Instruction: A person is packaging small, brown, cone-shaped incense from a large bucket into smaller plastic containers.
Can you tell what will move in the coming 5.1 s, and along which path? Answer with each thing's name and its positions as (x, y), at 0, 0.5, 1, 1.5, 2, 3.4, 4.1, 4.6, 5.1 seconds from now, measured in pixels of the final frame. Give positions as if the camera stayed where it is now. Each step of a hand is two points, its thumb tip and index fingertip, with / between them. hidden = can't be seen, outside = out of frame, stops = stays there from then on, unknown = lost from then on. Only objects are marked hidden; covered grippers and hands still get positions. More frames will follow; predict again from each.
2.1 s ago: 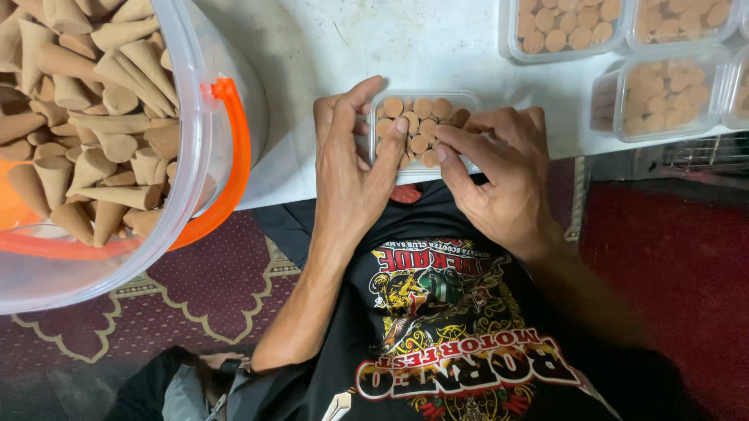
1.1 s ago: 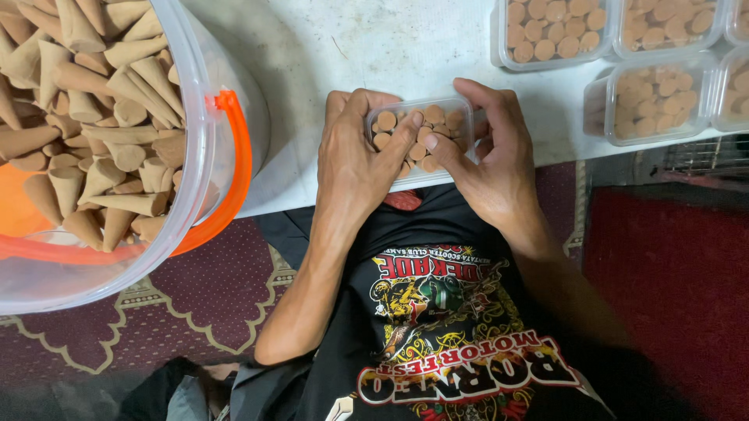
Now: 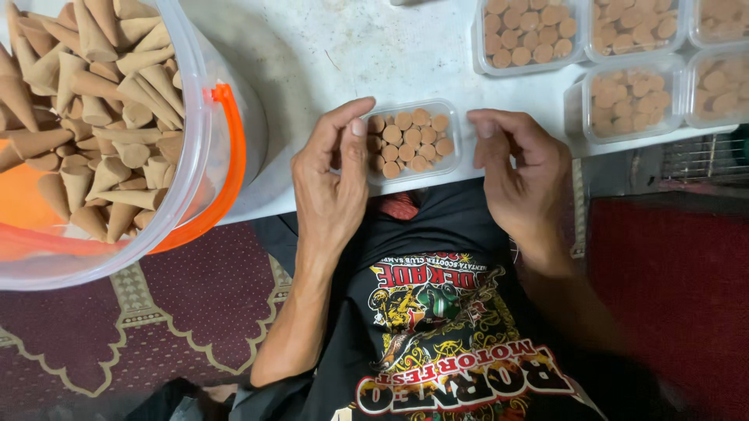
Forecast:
left hand: (355, 121)/(370, 99) (408, 144)/(409, 97) (367, 143)/(361, 119) (349, 136)/(344, 106) (461, 117)/(473, 78) (411, 116)/(405, 94) (365, 184)/(373, 137) outside outside
right hand: (487, 126)/(471, 112) (447, 147)/(440, 117) (477, 132)/(485, 101) (493, 121)/(486, 103) (492, 118)/(492, 80) (434, 144)/(429, 144) (392, 116)/(388, 101) (8, 102)/(4, 98) (77, 117)/(86, 123)

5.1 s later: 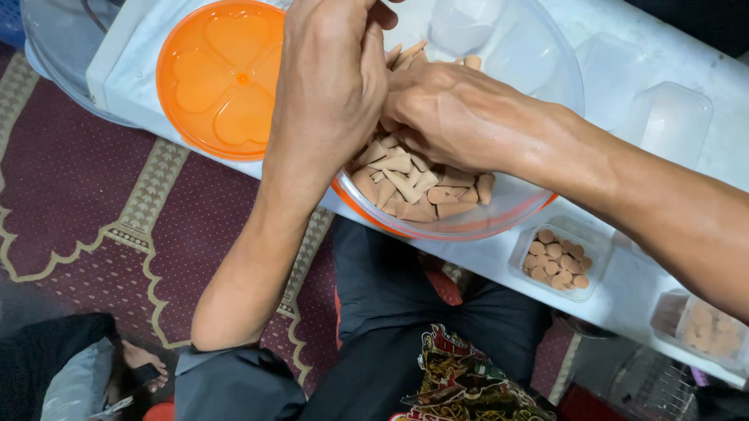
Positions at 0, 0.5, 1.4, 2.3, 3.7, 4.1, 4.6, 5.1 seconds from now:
small clear plastic container of incense cones: (558, 260) (558, 260) (558, 260) (565, 264) (570, 270) (576, 272) (570, 275) (566, 274)
brown incense cone: hidden hidden (638, 197) (606, 285) (589, 280) stops
left hand: (361, 29)/(382, 28) (374, 49)/(414, 14) (651, 229)/(657, 191) (563, 229)/(560, 239) (553, 284)/(556, 234) (594, 256)/(608, 222) (594, 263)/(600, 239) (585, 256)/(587, 234)
right hand: (412, 124)/(413, 130) (420, 135)/(424, 138) (642, 219)/(667, 174) (608, 294)/(626, 284) (581, 286)/(598, 279) (591, 290)/(597, 279) (593, 287)/(600, 277) (588, 289)/(597, 273)

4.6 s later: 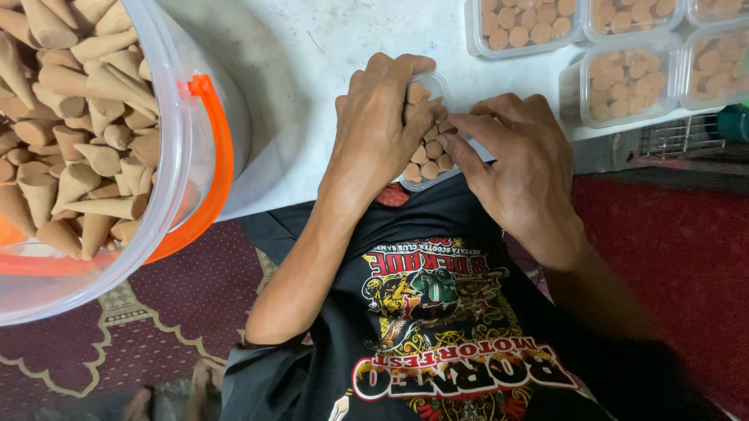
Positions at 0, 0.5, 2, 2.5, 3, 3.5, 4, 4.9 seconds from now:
small clear plastic container of incense cones: (426, 133) (418, 137) (445, 151) (440, 149) (430, 131) (427, 129) (426, 130) (421, 135)
left hand: (435, 106)/(430, 69) (417, 107)/(411, 75) (428, 126)/(423, 95) (434, 123)/(419, 108) (406, 106)/(412, 89) (392, 114)/(406, 81) (380, 118)/(403, 83) (377, 119)/(373, 95)
right hand: (450, 135)/(450, 117) (446, 140)/(442, 118) (456, 125)/(452, 101) (453, 120)/(450, 91) (436, 94)/(430, 71) (437, 98)/(430, 68) (428, 103)/(420, 71) (411, 92)/(416, 63)

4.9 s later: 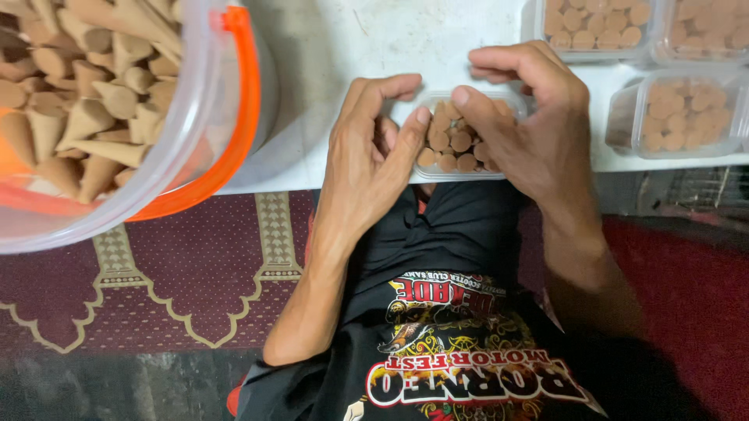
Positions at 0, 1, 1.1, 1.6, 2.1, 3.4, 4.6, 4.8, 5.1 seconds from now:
small clear plastic container of incense cones: (465, 137) (389, 161) (389, 161) (389, 161) (389, 161) (515, 146) (498, 145) (475, 137) (463, 131)
brown incense cone: hidden hidden hidden hidden outside (572, 95) (554, 109) (539, 108) (535, 107)
left hand: (422, 110)/(421, 86) outside outside outside outside (562, 120)/(564, 112) (507, 117)/(510, 97) (456, 87)/(451, 56) (439, 84)/(440, 66)
right hand: (462, 90)/(472, 60) (70, 0)/outside (126, 16)/(142, 19) outside outside (605, 84)/(597, 65) (567, 119)/(578, 84) (561, 111)/(566, 77) (554, 108)/(563, 75)

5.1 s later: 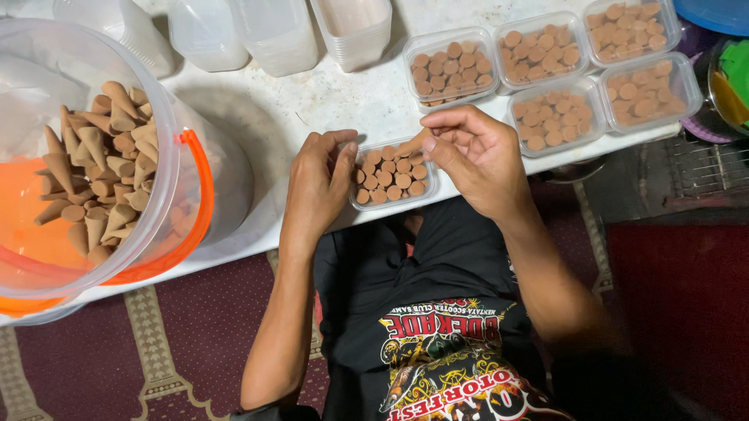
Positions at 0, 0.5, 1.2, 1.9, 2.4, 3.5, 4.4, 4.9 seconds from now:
brown incense cone: (414, 143) (418, 141) (412, 140) (404, 136) (372, 146) hidden hidden hidden
left hand: (352, 146)/(353, 135) (355, 150)/(362, 150) (358, 142)/(362, 137) (350, 159)/(359, 153) (352, 160)/(361, 155) (354, 166)/(361, 148) (375, 150)/(381, 153) (366, 151)/(373, 153)
right hand: (425, 140)/(426, 118) (427, 141)/(430, 114) (420, 145)/(425, 118) (413, 137)/(408, 118) (372, 147)/(369, 139) (374, 146)/(365, 145) (441, 138)/(431, 132) (441, 139)/(433, 131)

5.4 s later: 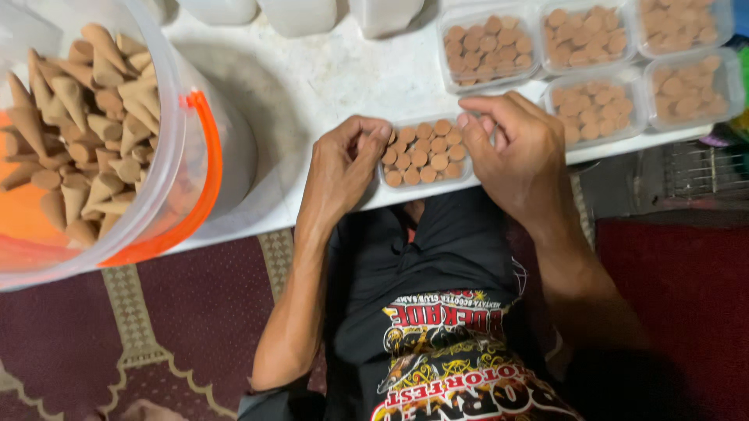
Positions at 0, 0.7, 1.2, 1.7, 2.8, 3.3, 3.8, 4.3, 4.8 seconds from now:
small clear plastic container of incense cones: (424, 153) (411, 161) (402, 162) stops
brown incense cone: hidden hidden hidden hidden hidden hidden hidden (66, 234) (60, 59)
left hand: (382, 132)/(388, 137) (382, 153)/(388, 132) (347, 162)/(339, 131) outside unknown
right hand: (465, 115)/(461, 106) (383, 137)/(381, 136) (362, 143)/(362, 127) (131, 130)/(185, 128) (47, 185)/(40, 208) (50, 189)/(72, 198) (108, 223)/(102, 223) (83, 245)/(97, 217) (82, 92)/(144, 97)

